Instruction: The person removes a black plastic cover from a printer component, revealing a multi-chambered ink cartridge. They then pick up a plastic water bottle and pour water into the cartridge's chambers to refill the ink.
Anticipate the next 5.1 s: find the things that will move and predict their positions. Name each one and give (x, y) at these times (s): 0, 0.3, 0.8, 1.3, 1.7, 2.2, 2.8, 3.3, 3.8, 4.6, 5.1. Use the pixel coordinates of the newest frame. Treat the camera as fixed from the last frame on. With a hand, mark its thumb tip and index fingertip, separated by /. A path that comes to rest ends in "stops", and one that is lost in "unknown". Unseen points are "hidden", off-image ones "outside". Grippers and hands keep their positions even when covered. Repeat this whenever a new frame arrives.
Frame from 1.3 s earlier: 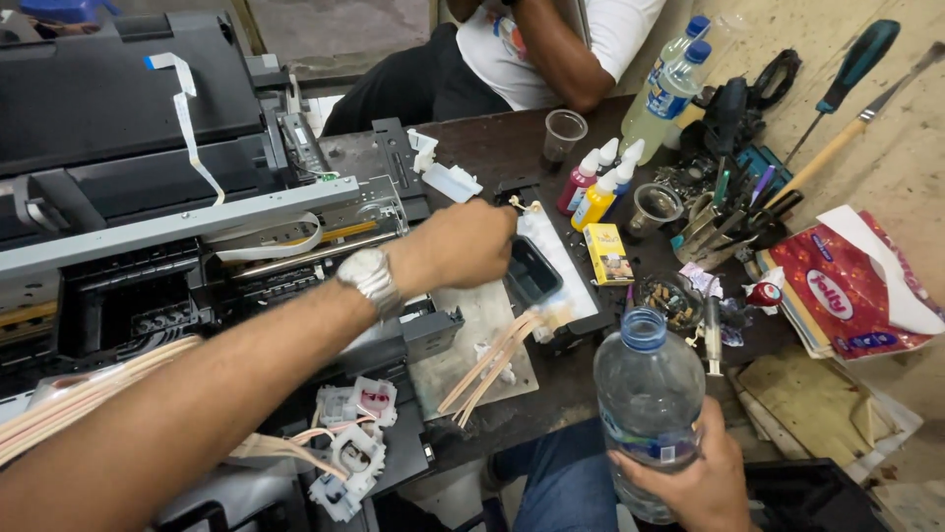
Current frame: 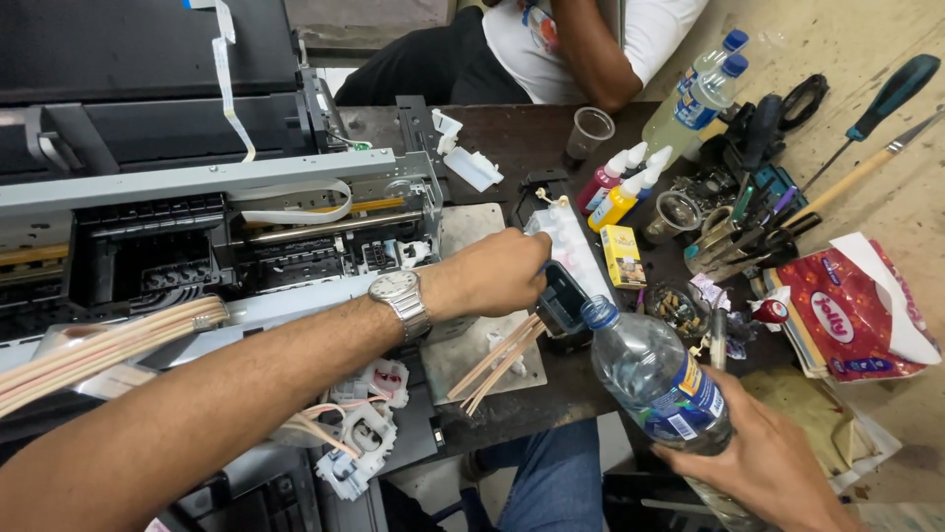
clear plastic water bottle with blue label: (661, 381) (664, 379) (667, 372) (667, 370) (666, 370) (663, 369) (660, 371) (662, 398) (717, 426) (725, 444) (703, 446)
small black plastic tray-shaped cover: (560, 297) (560, 296) (558, 295) (558, 298) (556, 299) (554, 300) (556, 298) (551, 279) (518, 269) (502, 275) (502, 274)
left hand: (532, 273)/(527, 270) (533, 273)/(527, 270) (530, 276)/(525, 273) (529, 275)/(525, 272) (531, 275)/(524, 270) (528, 273)/(523, 275) (534, 271)/(525, 272) (523, 257)/(517, 256) (492, 249)/(488, 248) (492, 251)/(490, 253) (491, 250)/(486, 256)
right hand: (661, 458)/(699, 365) (670, 452)/(700, 361) (679, 447)/(717, 345) (681, 446)/(709, 344) (679, 445)/(714, 343) (675, 443)/(711, 344) (667, 445)/(701, 352) (637, 438)/(676, 381) (675, 451)/(747, 417) (679, 463)/(761, 416) (653, 472)/(739, 427)

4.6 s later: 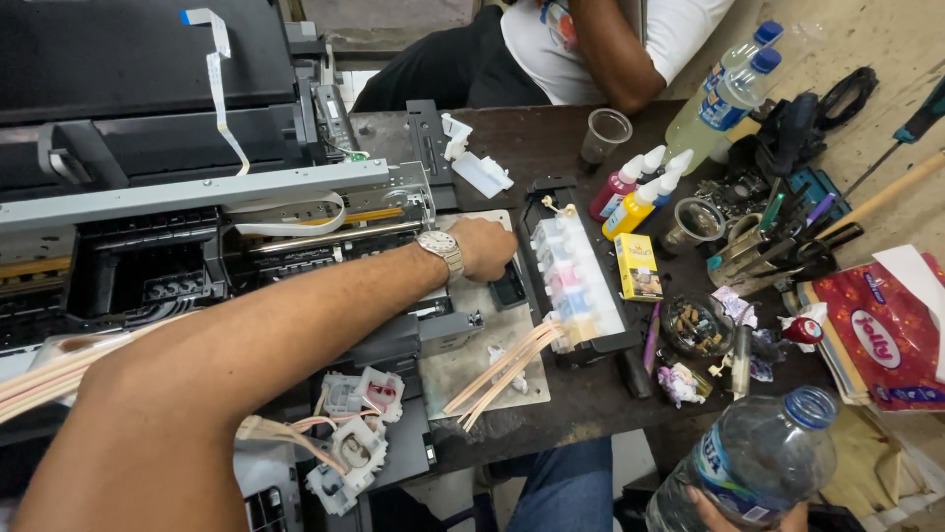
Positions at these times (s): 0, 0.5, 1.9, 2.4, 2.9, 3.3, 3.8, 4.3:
clear plastic water bottle with blue label: (743, 473) (717, 473) (610, 453) (597, 434) (597, 461) (598, 463) (685, 485) (738, 499)
blue bottle cap: hidden hidden (608, 384) (606, 339) (621, 375) (617, 367) (765, 454) (829, 492)
left hand: (495, 259)/(494, 260) (494, 258)/(490, 263) (639, 423)/(581, 371) (622, 391)/(648, 330) (628, 398)/(650, 371) (683, 389)/(569, 366) (720, 444)/(662, 408) (481, 316)/(473, 308)
right hand: (691, 489)/(784, 445) (662, 497)/(758, 456) (563, 485)/(642, 446) (560, 495)/(603, 413) outside/(616, 431) (571, 515)/(611, 415) unknown

